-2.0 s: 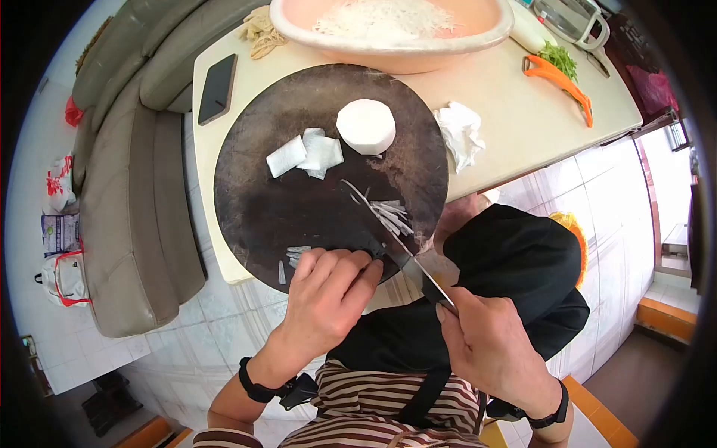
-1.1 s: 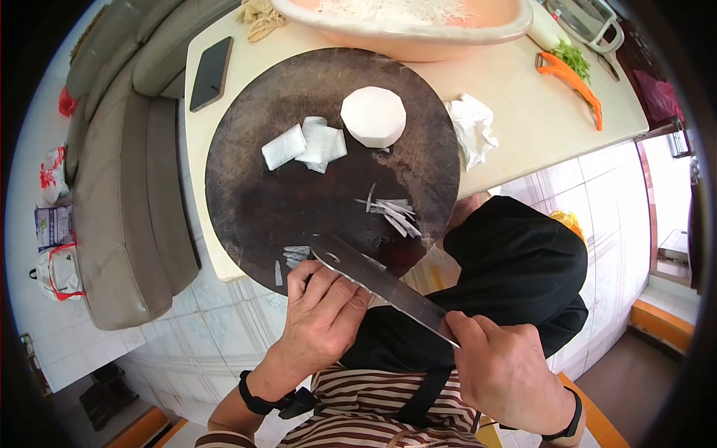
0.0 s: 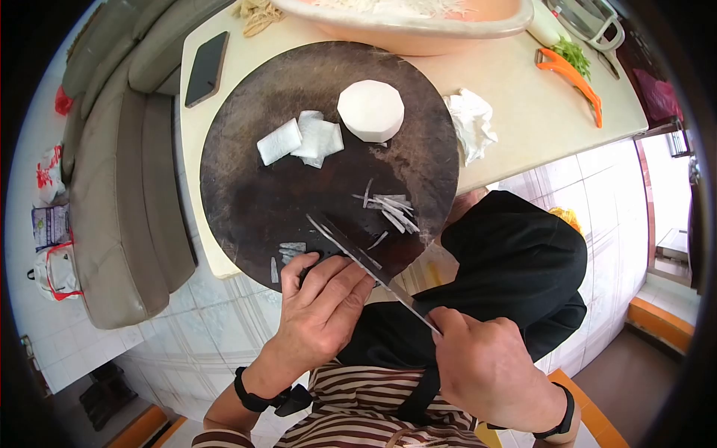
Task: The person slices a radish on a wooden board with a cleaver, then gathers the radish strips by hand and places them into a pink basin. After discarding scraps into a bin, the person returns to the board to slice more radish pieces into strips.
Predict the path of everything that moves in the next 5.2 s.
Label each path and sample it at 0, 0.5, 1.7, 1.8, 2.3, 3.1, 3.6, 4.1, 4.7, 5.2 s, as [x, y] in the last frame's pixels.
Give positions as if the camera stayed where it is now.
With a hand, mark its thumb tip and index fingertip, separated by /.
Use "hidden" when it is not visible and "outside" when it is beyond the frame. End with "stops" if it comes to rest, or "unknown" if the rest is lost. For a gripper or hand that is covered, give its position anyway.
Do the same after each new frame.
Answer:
steel cleaver: [379, 273] [372, 242] [398, 250] [400, 250] [399, 259] [390, 285] [389, 296] [392, 297] [387, 285] [384, 306]
small narrow radish slice: [273, 270] [273, 270] [281, 280] [289, 288] [314, 281] [355, 268] hidden hidden hidden hidden
left hand: [357, 298]/[364, 282] [345, 299]/[355, 281] [276, 306]/[283, 291] [281, 312]/[288, 296] [356, 300]/[372, 276] [349, 311]/[363, 282] [343, 314]/[354, 291] [348, 313]/[354, 296] [345, 313]/[359, 286] [345, 314]/[348, 302]
right hand: [442, 346]/[440, 327] [438, 334]/[441, 322] [438, 317]/[446, 318] [439, 318]/[446, 320] [443, 325]/[443, 316] [448, 340]/[445, 323] [461, 354]/[454, 325] [473, 348]/[463, 317] [459, 345]/[450, 325] [465, 355]/[453, 330]

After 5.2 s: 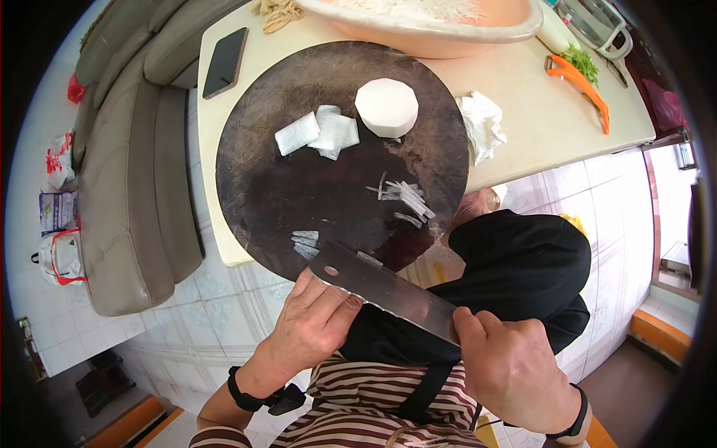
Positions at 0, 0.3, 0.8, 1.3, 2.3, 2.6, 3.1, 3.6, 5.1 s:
steel cleaver: [392, 297] [382, 275] [425, 250] [408, 309] [429, 265] [460, 296] [496, 275] [485, 280] [429, 266]
left hand: [353, 305]/[357, 292] [350, 304]/[364, 283] [347, 299]/[358, 276] [319, 283]/[329, 267] [292, 227]/[375, 208] [292, 228]/[348, 189] [386, 231]/[388, 190] [418, 259]/[364, 173] [429, 318]/[363, 179]
right hand: [471, 348]/[460, 322] [455, 334]/[454, 322] [464, 321]/[467, 324] [457, 353]/[464, 354] [450, 328]/[449, 352] [475, 357]/[469, 370] [496, 328]/[487, 340] [484, 330]/[477, 345] [434, 314]/[426, 324]

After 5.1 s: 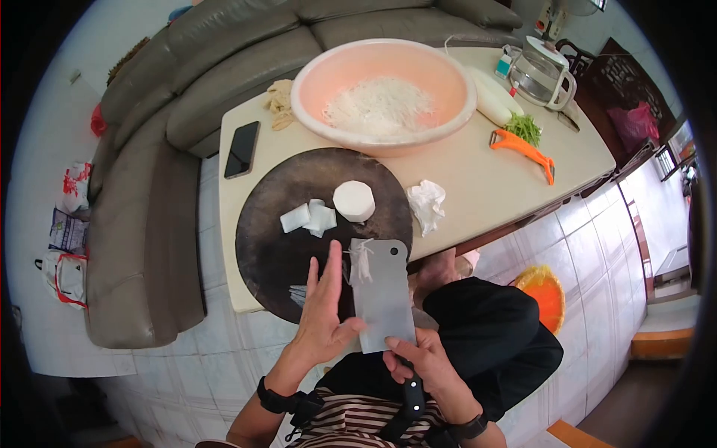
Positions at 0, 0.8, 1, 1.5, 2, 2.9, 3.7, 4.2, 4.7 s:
steel cleaver: [384, 307] [383, 325] [379, 323] [441, 253] [422, 101] [432, 138] [503, 188] [473, 217] [430, 254]
pile of thin radish strips: [361, 261] [351, 280] [349, 271] [405, 184] hidden hidden hidden hidden hidden
left hand: [375, 332]/[335, 248] [358, 308]/[294, 256] [333, 306]/[275, 258] [316, 293]/[299, 256] [337, 285]/[330, 268] [421, 198]/[416, 132] [406, 167]/[370, 110] unknown
right hand: [389, 341]/[385, 350] [393, 357]/[390, 368] [391, 357]/[385, 367] [452, 307]/[445, 325] [469, 135]/[466, 129] [457, 174]/[451, 183] [521, 235]/[517, 233] unknown

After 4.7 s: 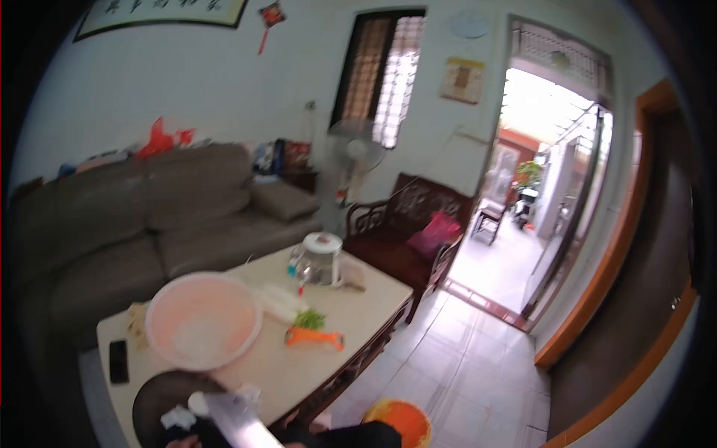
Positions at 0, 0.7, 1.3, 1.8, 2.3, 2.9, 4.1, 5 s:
steel cleaver: [243, 424] [268, 447] outside outside outside outside outside hidden
left hand: [199, 444]/[195, 438] outside outside outside outside outside outside unknown

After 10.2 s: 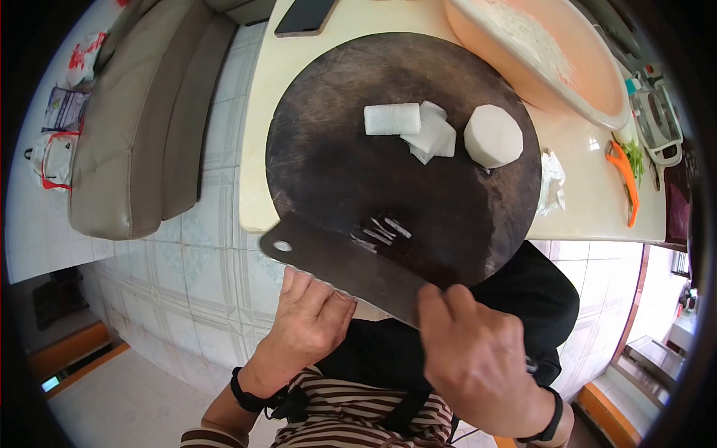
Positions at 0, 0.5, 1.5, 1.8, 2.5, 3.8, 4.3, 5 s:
steel cleaver: [356, 273] [363, 267] [388, 247] [389, 256] [367, 241] [379, 277] [354, 238] [358, 263]
bunch of small radish slices: hidden hidden [365, 245] hidden hidden [357, 255] [356, 257] hidden
left hand: [347, 293]/[355, 279] [350, 291]/[356, 275] [355, 288]/[368, 259] [356, 288]/[368, 261] [356, 289]/[367, 262] [348, 285]/[355, 267] stops
right hand: [444, 324]/[436, 301] [442, 325]/[436, 305] [436, 332]/[441, 326] [431, 337]/[440, 342] [423, 332]/[429, 325] [421, 361]/[421, 345] [400, 332]/[405, 325] [413, 358]/[414, 351]

